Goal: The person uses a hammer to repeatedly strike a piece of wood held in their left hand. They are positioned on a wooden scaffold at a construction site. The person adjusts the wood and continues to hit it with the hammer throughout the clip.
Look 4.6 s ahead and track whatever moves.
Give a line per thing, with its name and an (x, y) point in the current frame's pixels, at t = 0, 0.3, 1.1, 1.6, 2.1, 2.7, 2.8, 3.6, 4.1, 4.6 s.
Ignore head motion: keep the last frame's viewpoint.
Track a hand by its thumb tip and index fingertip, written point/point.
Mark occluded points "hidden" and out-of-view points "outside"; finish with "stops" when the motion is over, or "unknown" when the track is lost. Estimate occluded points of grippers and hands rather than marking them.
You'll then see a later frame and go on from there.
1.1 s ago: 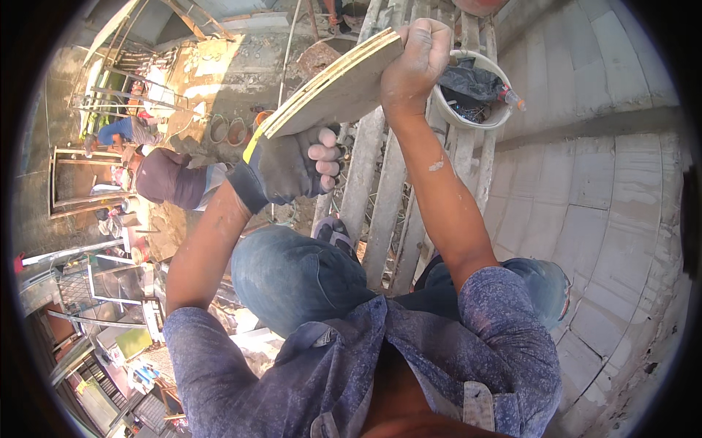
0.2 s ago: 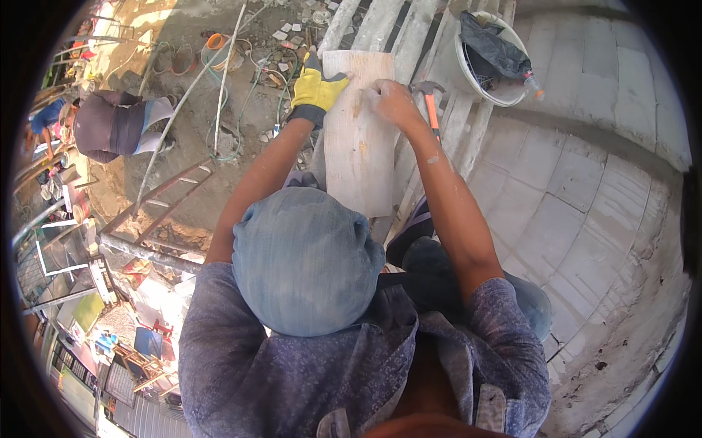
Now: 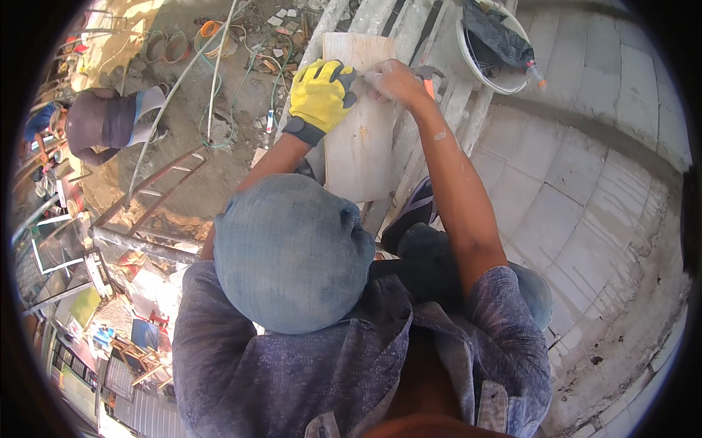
claw hammer with orange handle: (429, 88) (429, 88) (440, 88) (404, 98) (438, 109) (391, 94) (409, 92) (472, 136) (380, 94) (389, 96)
left hand: (352, 90)/(348, 65) (357, 87)/(352, 67) (353, 81)/(345, 68) (351, 79)/(346, 67) (344, 79)/(336, 55) (342, 76)/(332, 52) (340, 75)/(330, 51) (338, 72)/(334, 51) (335, 71)/(335, 49) (342, 74)/(342, 52)
right hand: (369, 77)/(373, 87) (360, 76)/(366, 84) (428, 99)/(439, 93) (401, 117)/(409, 104) (409, 118)/(422, 100) (393, 114)/(402, 100) (396, 118)/(406, 104) (405, 115)/(415, 112) (392, 116)/(403, 109) (399, 110)/(409, 105)

